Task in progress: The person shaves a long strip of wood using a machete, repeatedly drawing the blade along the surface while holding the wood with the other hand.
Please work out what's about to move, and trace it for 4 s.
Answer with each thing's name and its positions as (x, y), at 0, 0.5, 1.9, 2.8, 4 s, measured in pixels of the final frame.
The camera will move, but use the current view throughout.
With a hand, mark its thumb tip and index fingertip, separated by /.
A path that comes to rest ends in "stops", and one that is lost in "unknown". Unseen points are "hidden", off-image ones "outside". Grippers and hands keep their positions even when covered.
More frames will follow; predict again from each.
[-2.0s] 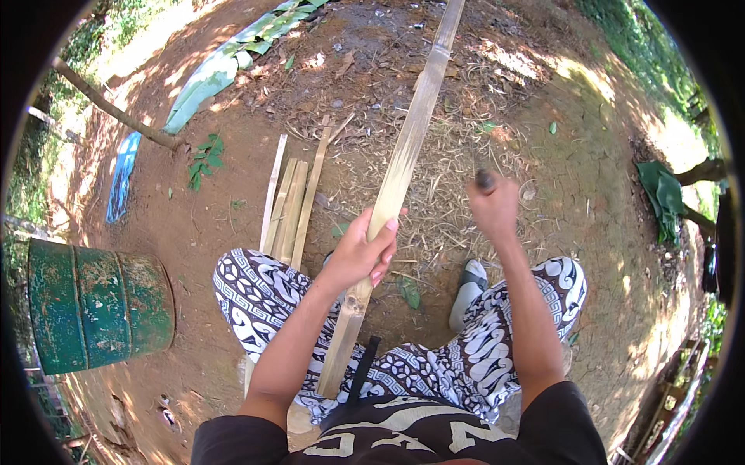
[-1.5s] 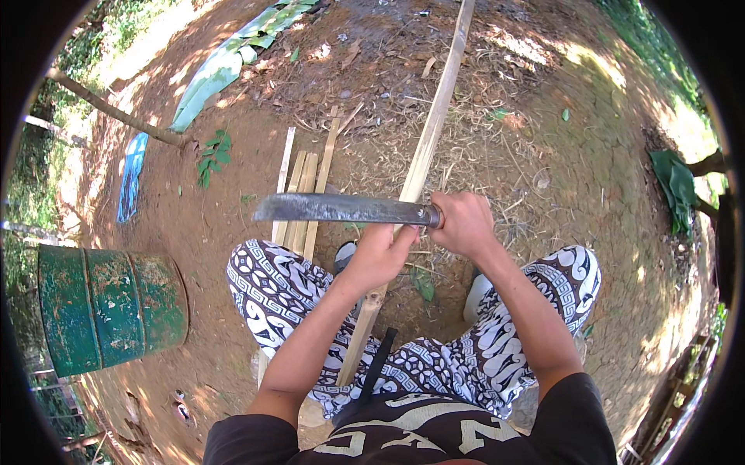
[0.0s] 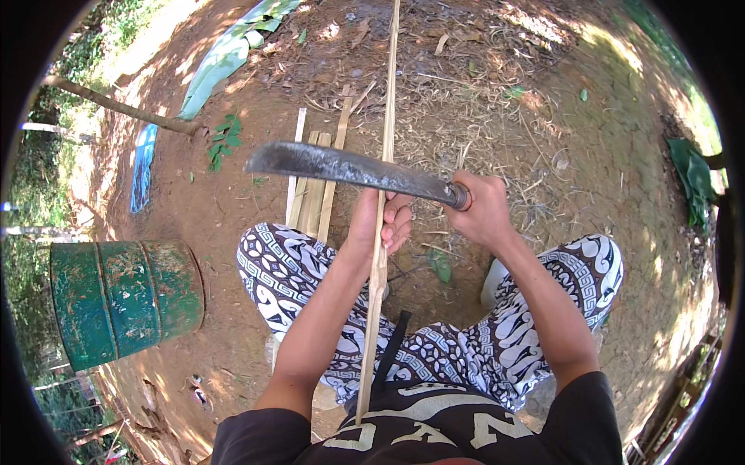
long bamboo strip: (382, 198) (388, 186) (396, 190) (400, 191) (655, 298)
machete: (372, 173) (359, 209) (357, 257) (371, 254) (669, 282)
left hand: (380, 167)/(394, 192) (382, 174)/(389, 210) (391, 162)/(395, 204) (393, 158)/(402, 205) (616, 329)/(620, 310)
right hand: (449, 199)/(458, 196) (446, 211)/(452, 205) (439, 241)/(446, 232) (445, 228)/(455, 220) (625, 346)/(622, 353)

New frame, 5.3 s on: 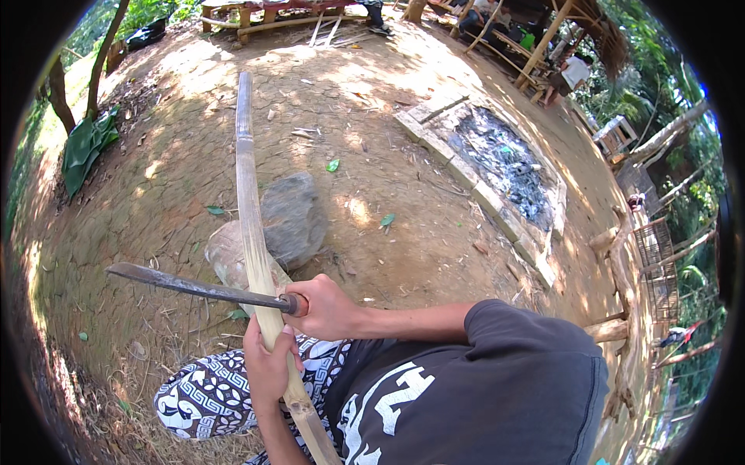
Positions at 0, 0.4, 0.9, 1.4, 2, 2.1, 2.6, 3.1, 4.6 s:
long bamboo strip: (258, 270) (247, 258) (149, 356) outside outside outside outside outside outside
machete: (221, 293) (226, 273) (146, 370) outside outside (154, 462) outside outside outside
left hand: (287, 325)/(284, 313) (266, 318)/(274, 316) (198, 403)/(205, 392) outside outside outside outside outside outside
right hand: (287, 313)/(293, 309) (278, 303)/(299, 304) (214, 343)/(215, 338) (182, 440)/(178, 438) (208, 450)/(200, 447) (168, 432)/(163, 424) (207, 451)/(202, 447) (227, 445)/(219, 447) (237, 455)/(231, 453)

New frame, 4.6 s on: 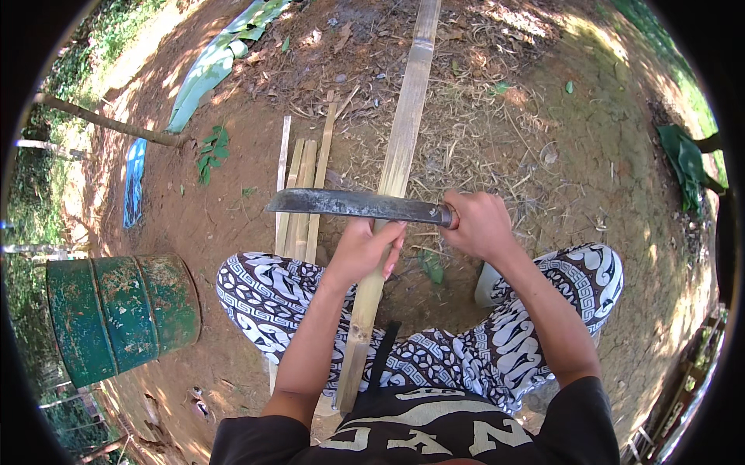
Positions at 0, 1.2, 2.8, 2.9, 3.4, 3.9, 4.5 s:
long bamboo strip: (392, 186) (394, 190) (405, 199) (406, 200) (403, 207) (388, 199) (412, 195)
machete: (375, 206) (485, 134) (367, 220) (369, 221) (411, 188) (460, 124) (382, 211)
left hand: (403, 222)/(401, 216) (405, 215)/(405, 209) (416, 230)/(418, 235) (417, 231)/(418, 237) (415, 219)/(415, 211) (404, 218)/(407, 207) (418, 234)/(427, 227)
right hand: (450, 220)/(456, 214) (493, 168)/(497, 175) (446, 222)/(449, 215) (447, 223)/(450, 215) (470, 195)/(476, 186) (486, 168)/(488, 173) (449, 212)/(454, 204)

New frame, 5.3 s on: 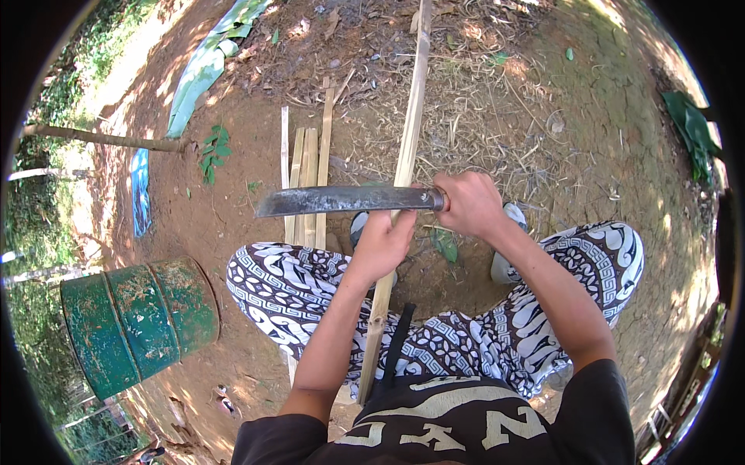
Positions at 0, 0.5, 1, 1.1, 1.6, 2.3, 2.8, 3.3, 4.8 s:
long bamboo strip: (403, 178) (417, 194) (403, 173) (405, 175) (418, 188) (402, 181) (406, 179) (407, 175) (409, 183)
machete: (367, 199) (506, 87) (375, 194) (377, 197) (537, 69) (378, 207) (508, 69) (388, 201) (375, 210)
left hand: (416, 208)/(421, 194) (422, 231)/(430, 214) (414, 209)/(421, 205) (417, 212)/(421, 209) (423, 232)/(434, 213) (423, 226)/(419, 226) (426, 217)/(420, 205) (421, 225)/(416, 222) (418, 218)/(419, 225)
right hand: (443, 201)/(450, 198) (519, 127)/(522, 131) (452, 198)/(456, 192) (452, 198)/(457, 190) (542, 114)/(543, 120) (451, 203)/(456, 193) (511, 126)/(513, 131) (458, 194)/(462, 185) (452, 209)/(457, 199)

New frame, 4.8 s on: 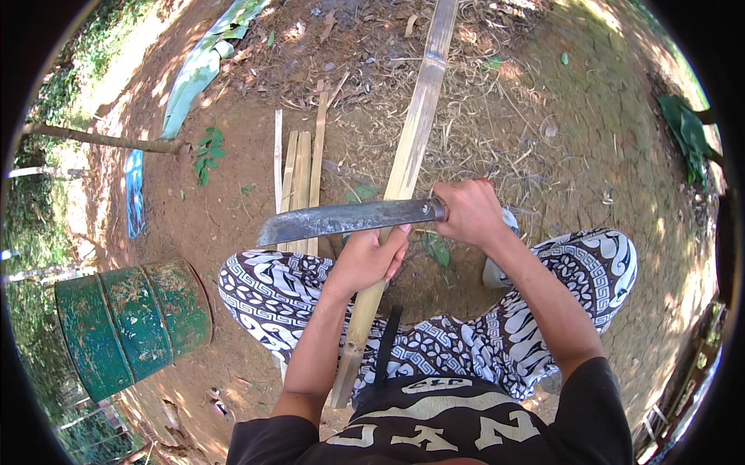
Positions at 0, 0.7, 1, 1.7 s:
long bamboo strip: (400, 188) (382, 187) (395, 181) (390, 191)
machete: (367, 215) (496, 117) (365, 198) (480, 125)
left hand: (408, 224)/(410, 230) (395, 207)/(398, 209) (406, 220)/(406, 220) (403, 211)/(400, 213)
right hand: (444, 214)/(449, 204) (500, 140)/(501, 143) (443, 205)/(446, 198) (482, 152)/(485, 157)

